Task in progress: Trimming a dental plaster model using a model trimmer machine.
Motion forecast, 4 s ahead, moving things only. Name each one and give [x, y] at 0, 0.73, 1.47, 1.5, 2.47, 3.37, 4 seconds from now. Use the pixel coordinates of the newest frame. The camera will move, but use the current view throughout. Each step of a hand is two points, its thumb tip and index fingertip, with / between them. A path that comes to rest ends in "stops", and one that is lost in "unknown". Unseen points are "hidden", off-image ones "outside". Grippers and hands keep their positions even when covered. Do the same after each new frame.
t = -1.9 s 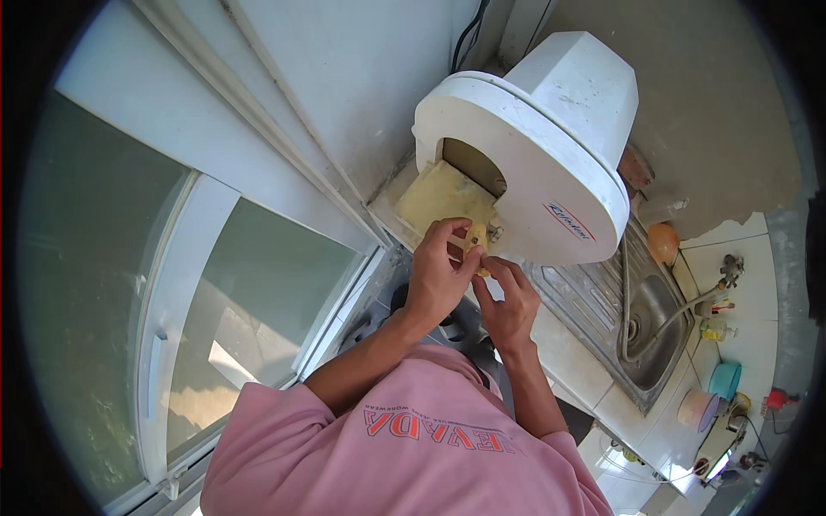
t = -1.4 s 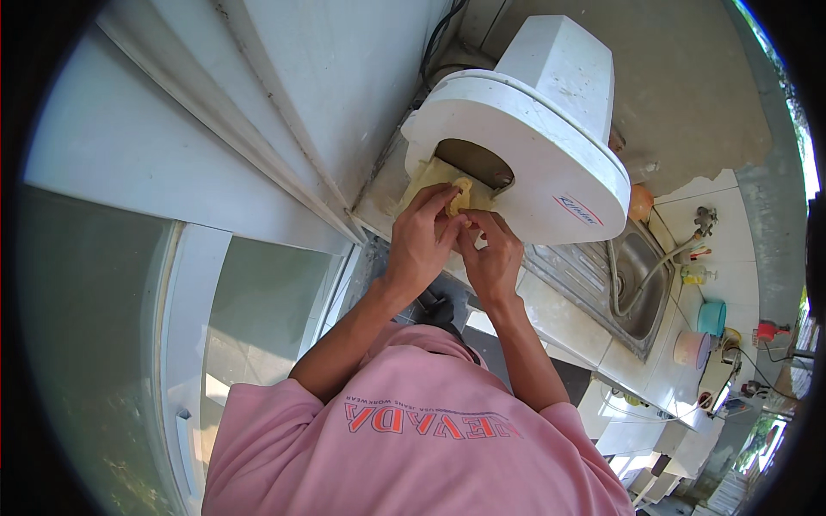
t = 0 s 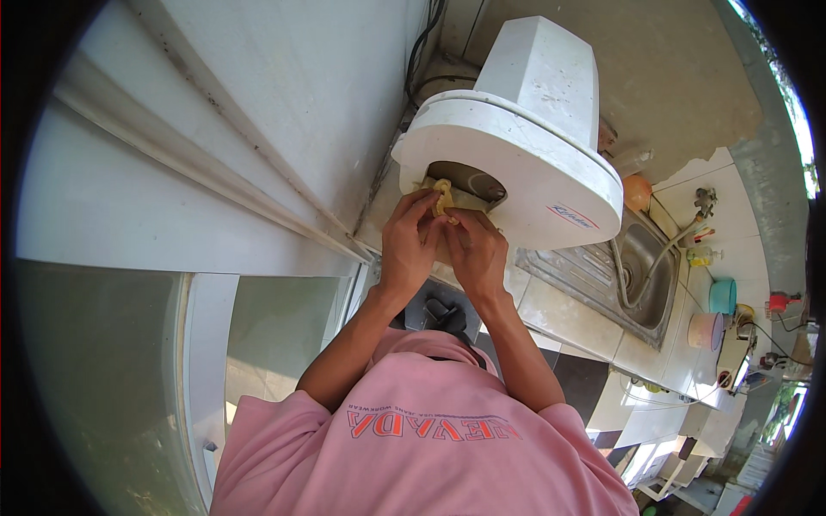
right hand: [451, 225]/[453, 211] [450, 219]/[452, 208] [451, 214]/[452, 204] [451, 214]/[452, 204] [454, 223]/[454, 210] [451, 246]/[455, 227] [451, 209]/[459, 206]

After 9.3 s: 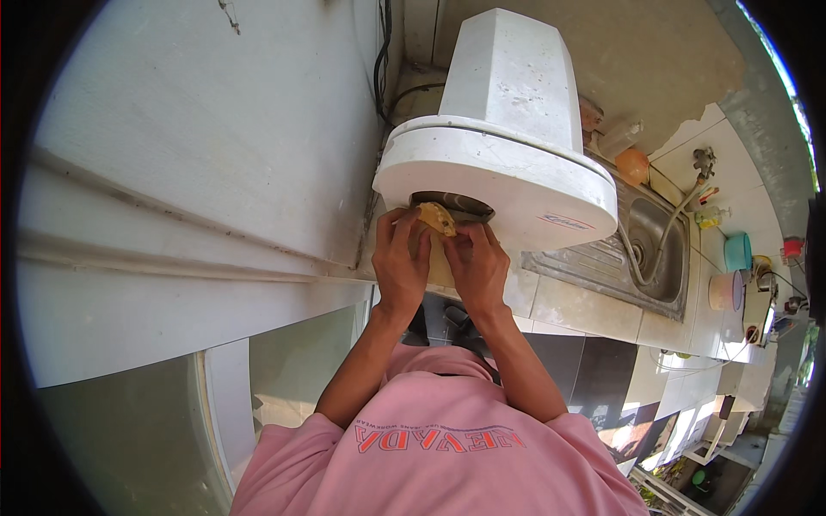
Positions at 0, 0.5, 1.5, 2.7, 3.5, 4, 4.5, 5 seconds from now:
yellow dental plaster model: [436, 218] [434, 214] [434, 225] [415, 219] [415, 219] [419, 218] [438, 216] [439, 214]
left hand: [426, 235]/[419, 208] [430, 235]/[425, 214] [395, 225]/[395, 203] [398, 367]/[389, 351] [436, 340]/[428, 330] [431, 247]/[412, 231] [430, 233]/[421, 214] [428, 227]/[421, 207]
right hand: [448, 239]/[460, 230] [449, 233]/[457, 225] [454, 245]/[462, 230] [704, 152]/[708, 157] [713, 142]/[717, 139] [549, 271]/[545, 262] [459, 238]/[467, 229] [459, 232]/[468, 226]

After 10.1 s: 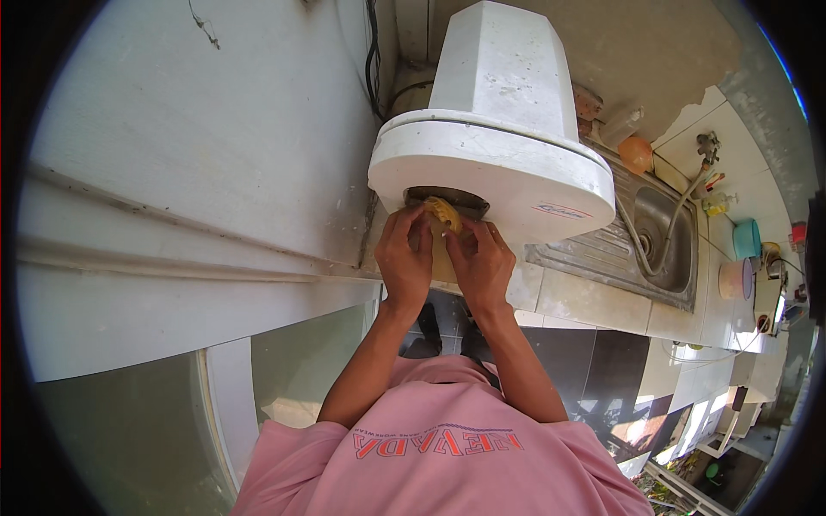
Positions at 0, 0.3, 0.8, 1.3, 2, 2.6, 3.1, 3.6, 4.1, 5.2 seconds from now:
yellow dental plaster model: [444, 213] [439, 215] [437, 217] [436, 214] [436, 209] [431, 219] [397, 262] [357, 296] [393, 345] [423, 293]
left hand: [425, 224]/[422, 206] [435, 237]/[434, 220] [439, 248]/[437, 229] [431, 214]/[431, 213] [430, 209]/[431, 213] [426, 220]/[429, 223] [391, 253]/[390, 254] [345, 298]/[343, 294] [380, 349]/[380, 345] [414, 290]/[411, 285]
right hand: [451, 235]/[465, 222] [448, 239]/[459, 222] [442, 232]/[451, 222] [439, 232]/[448, 216] [442, 225]/[448, 208] [441, 232]/[447, 217] [618, 242]/[618, 244] [717, 150]/[718, 150] [706, 133]/[708, 135] [694, 145]/[693, 133]

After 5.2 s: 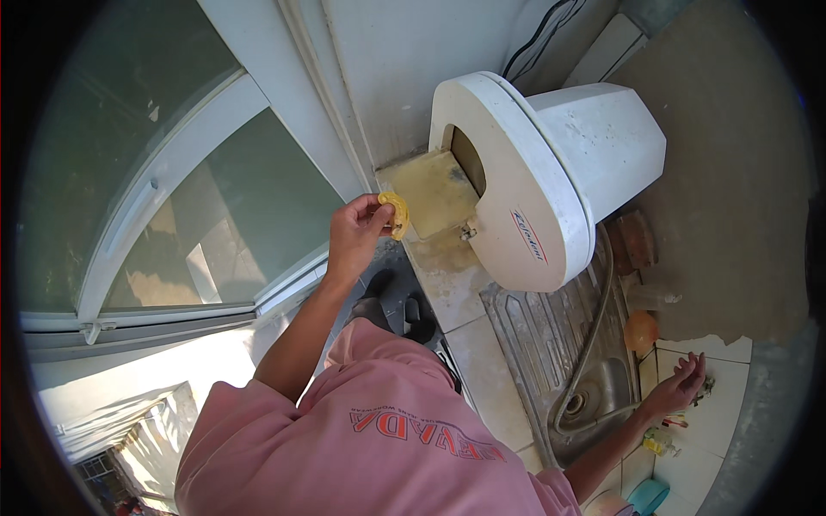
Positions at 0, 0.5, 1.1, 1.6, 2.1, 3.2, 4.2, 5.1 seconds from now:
yellow dental plaster model: [395, 214] [455, 185] [464, 195] [467, 197] [461, 186] [461, 174] [454, 176] [463, 183]
left hand: [392, 203]/[395, 203] [455, 176]/[456, 177] [462, 185]/[464, 187] [465, 187]/[465, 188] [453, 180]/[458, 180] [433, 182]/[453, 166] [437, 195]/[449, 154] [459, 174]/[457, 178]
right hand: [692, 363]/[701, 356] [456, 260]/[469, 259] [456, 203]/[463, 207] [455, 206]/[463, 211] [448, 197]/[463, 200] [449, 180]/[457, 183] [446, 184]/[465, 181] [454, 194]/[475, 196]

